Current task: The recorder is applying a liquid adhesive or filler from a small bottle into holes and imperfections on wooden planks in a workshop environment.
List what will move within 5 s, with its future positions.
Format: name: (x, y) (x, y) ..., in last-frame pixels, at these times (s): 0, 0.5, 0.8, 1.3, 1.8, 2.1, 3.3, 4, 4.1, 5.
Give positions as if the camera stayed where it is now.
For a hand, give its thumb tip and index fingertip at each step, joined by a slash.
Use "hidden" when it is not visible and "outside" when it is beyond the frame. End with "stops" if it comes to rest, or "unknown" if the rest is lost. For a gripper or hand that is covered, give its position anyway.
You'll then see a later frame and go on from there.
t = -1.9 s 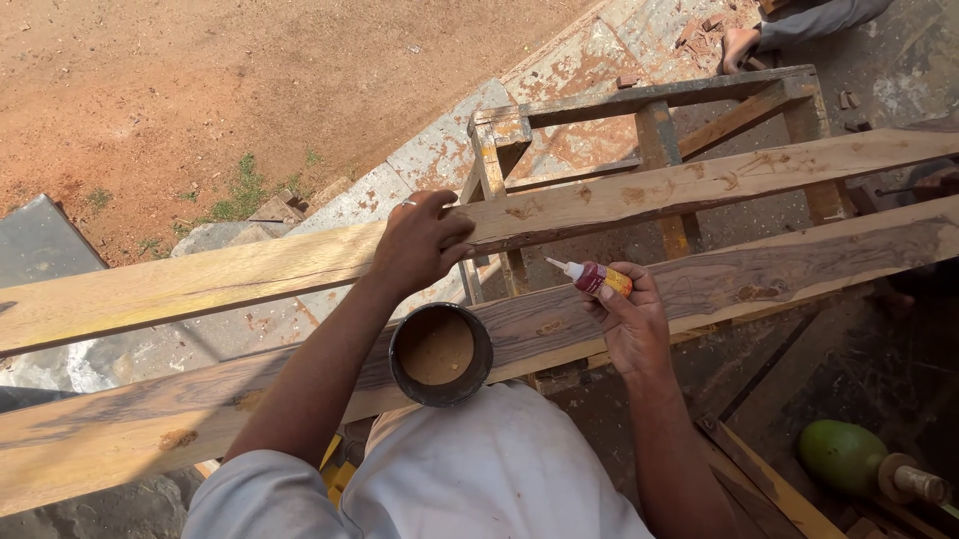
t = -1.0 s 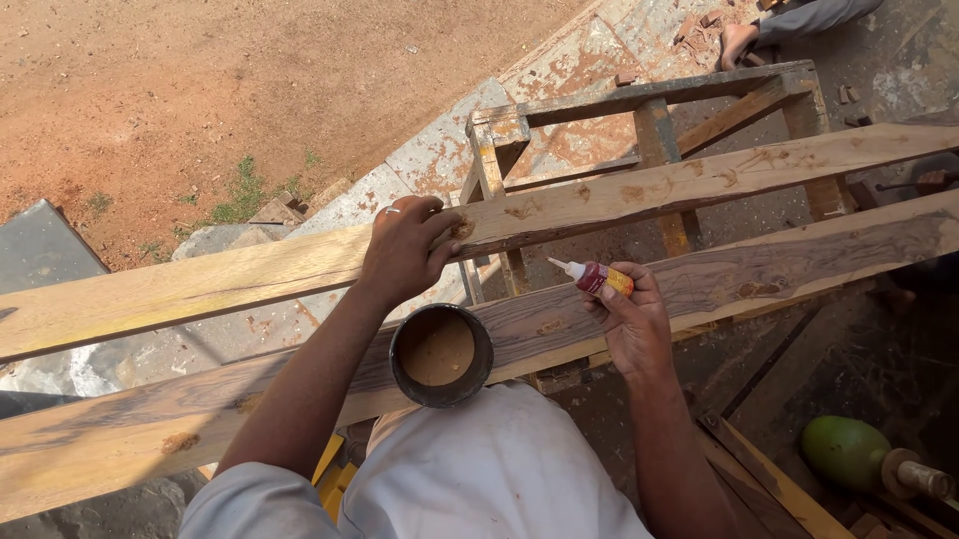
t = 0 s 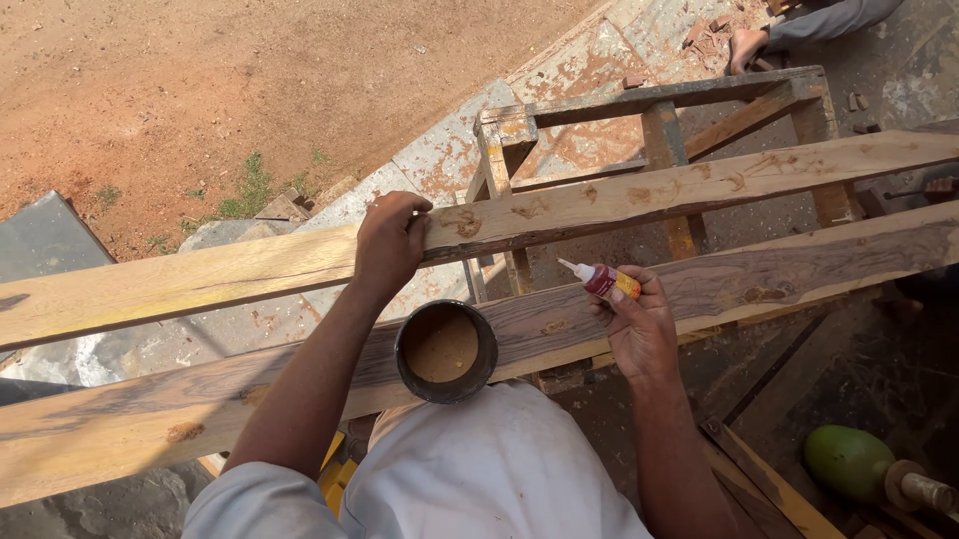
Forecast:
small maroon and yellow glue bottle: (607, 281) (631, 284) (618, 277) (604, 270) (603, 256) (579, 227) hidden (459, 321) (442, 331) (266, 437)
left hand: (430, 218)/(426, 214) (383, 239)/(380, 235) (355, 273)/(353, 262) (455, 350)/(460, 339) (449, 291)/(449, 288) (463, 294)/(462, 292) (33, 282)/(40, 289) (38, 271)/(33, 259) (38, 278)/(26, 265) (49, 275)/(54, 268)
right hand: (617, 292)/(623, 270) (646, 290)/(647, 281) (632, 281)/(633, 266) (621, 277)/(616, 255) (619, 254)/(610, 235) (596, 228)/(589, 215) (633, 251)/(627, 259) (465, 328)/(464, 316) (448, 340)/(449, 325) (254, 476)/(276, 443)

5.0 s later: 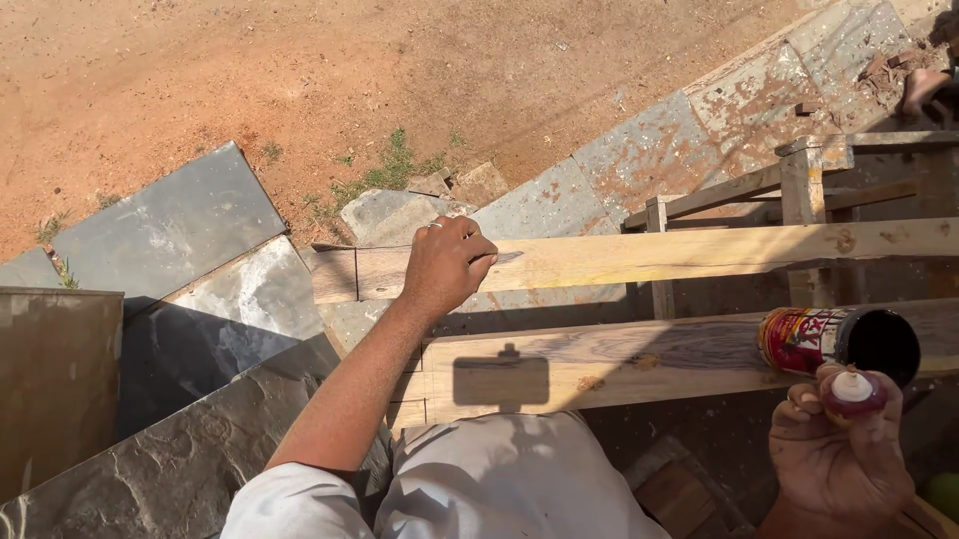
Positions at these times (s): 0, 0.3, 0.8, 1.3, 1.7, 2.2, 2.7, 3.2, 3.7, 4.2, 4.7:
small maroon and yellow glue bottle: (853, 394) (828, 364) (699, 303) (569, 250) (555, 242) (549, 238) (551, 239) (557, 240) (564, 239) (593, 237) (624, 254)
left hand: (493, 258)/(489, 252) (475, 257)/(470, 252) (494, 238)/(489, 242) (489, 250)/(476, 233) (473, 232)/(475, 230) (473, 232)/(475, 227) (473, 231)/(476, 228) (475, 233)/(478, 229) (474, 233)/(478, 230) (455, 243)/(457, 229) (483, 246)/(480, 238)
right hand: (871, 421)/(863, 398) (852, 395)/(847, 367) (718, 317)/(716, 295) (578, 256)/(580, 235) (557, 253)/(564, 228) (549, 249)/(558, 225) (551, 250)/(559, 226) (556, 251)/(564, 228) (562, 250)/(571, 228) (595, 243)/(604, 222) (628, 263)/(636, 241)

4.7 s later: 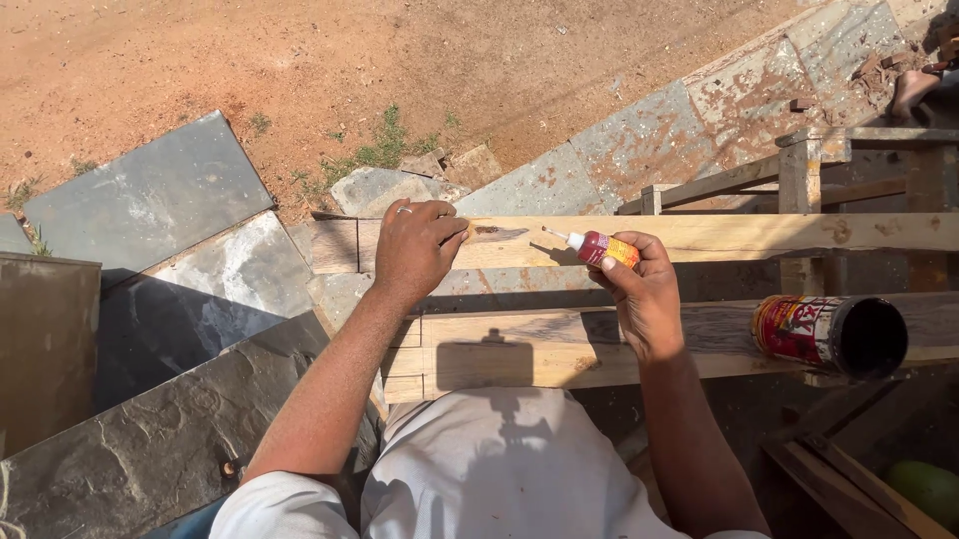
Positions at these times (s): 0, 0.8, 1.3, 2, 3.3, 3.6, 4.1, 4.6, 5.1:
small maroon and yellow glue bottle: (604, 250) (619, 259) (621, 260) (626, 263) (598, 251) (602, 251) (602, 252) (598, 252) (572, 239)
left hand: (464, 235)/(462, 226) (491, 229)/(475, 215) (498, 223)/(478, 212) (474, 236)/(464, 214) (453, 228)/(446, 229) (430, 224)/(429, 219) (434, 233)/(432, 229) (440, 220)/(430, 208) (453, 224)/(425, 194)
right hand: (607, 259)/(618, 237) (625, 269)/(635, 248) (628, 270)/(638, 249) (633, 273)/(644, 252) (604, 261)/(612, 237) (607, 260)/(615, 236) (607, 261)/(614, 238) (602, 262)/(612, 236) (578, 249)/(587, 224)

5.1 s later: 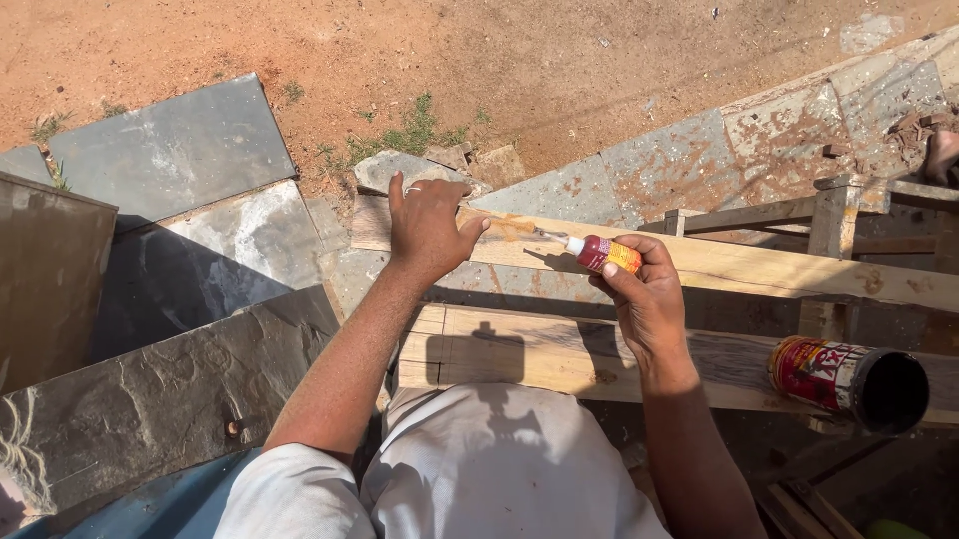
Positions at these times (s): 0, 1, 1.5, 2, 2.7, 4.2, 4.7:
small maroon and yellow glue bottle: (604, 255) (545, 232) (516, 223) (518, 223) (521, 223) (561, 229) (579, 242)
left hand: (486, 223)/(462, 190) (452, 215)/(445, 198) (424, 210)/(444, 190) (423, 213)/(446, 192) (422, 212)/(446, 190) (466, 272)/(436, 233) (489, 271)/(453, 225)
right hand: (609, 265)/(621, 241) (546, 242)/(558, 219) (513, 235)/(526, 208) (514, 234)/(528, 210) (519, 233)/(532, 210) (560, 242)/(577, 217) (578, 255)/(593, 229)

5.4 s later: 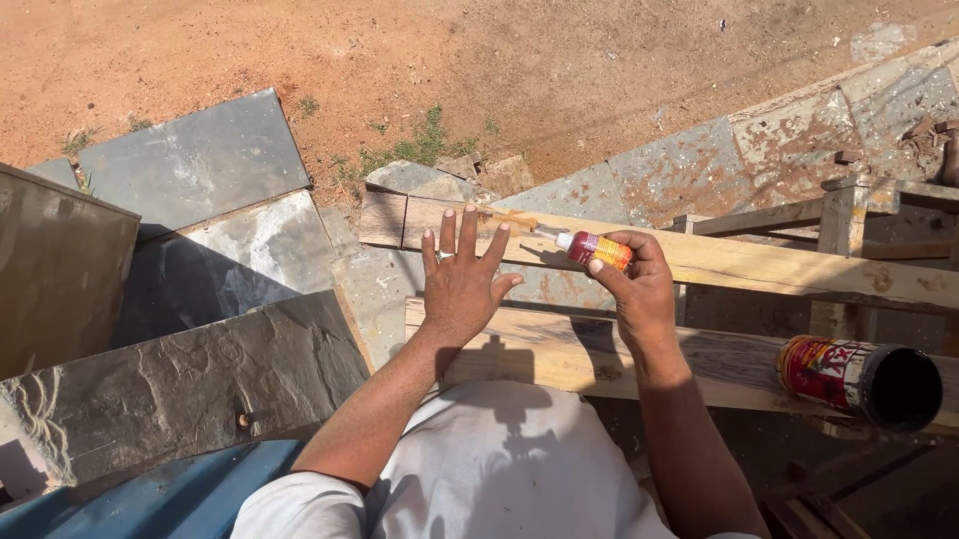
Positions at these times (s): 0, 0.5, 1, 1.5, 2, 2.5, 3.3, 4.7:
small maroon and yellow glue bottle: (595, 250) (598, 252) (597, 253) (598, 253) (585, 277) (486, 330) (449, 333) (315, 327)
left hand: (518, 279)/(501, 227) (512, 277)/(483, 219) (496, 281)/(474, 222) (462, 275)/(442, 247) (418, 271)/(404, 254) (505, 358)/(507, 311) (469, 350)/(449, 312) (336, 340)/(311, 307)
right hand: (594, 263)/(610, 240) (596, 264)/(611, 241) (596, 265)/(614, 241) (599, 265)/(613, 241) (594, 288)/(599, 264) (605, 359)/(602, 340) (856, 341)/(857, 334) (422, 256)/(416, 251)

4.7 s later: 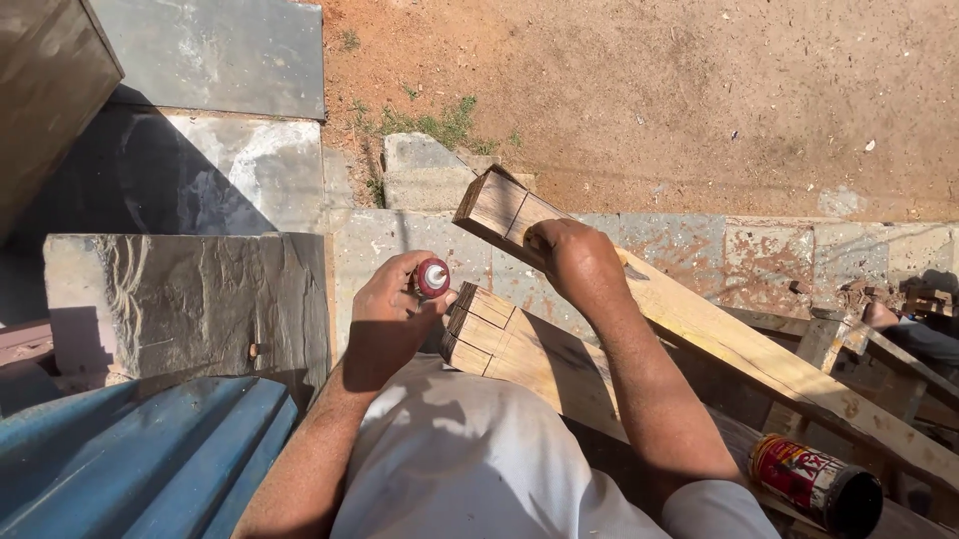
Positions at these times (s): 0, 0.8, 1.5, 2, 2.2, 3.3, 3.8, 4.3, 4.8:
small maroon and yellow glue bottle: (432, 279) (472, 276) (596, 320) (600, 326) (603, 327) (609, 326) (608, 325) (601, 309) (585, 261)
left hand: (451, 299)/(432, 257) (488, 297)/(473, 255) (562, 329)/(564, 255) (521, 275)/(513, 216) (516, 278)/(508, 218) (515, 268)/(510, 218) (518, 271)/(518, 218) (516, 275)/(514, 216) (496, 262)/(488, 202)
right hand: (540, 245)/(535, 238) (633, 269)/(637, 261) (614, 335)/(598, 306) (616, 342)/(608, 317) (620, 345)/(610, 318) (626, 343)/(616, 317) (622, 341)/(613, 316) (620, 326)/(610, 300) (589, 273)/(603, 255)

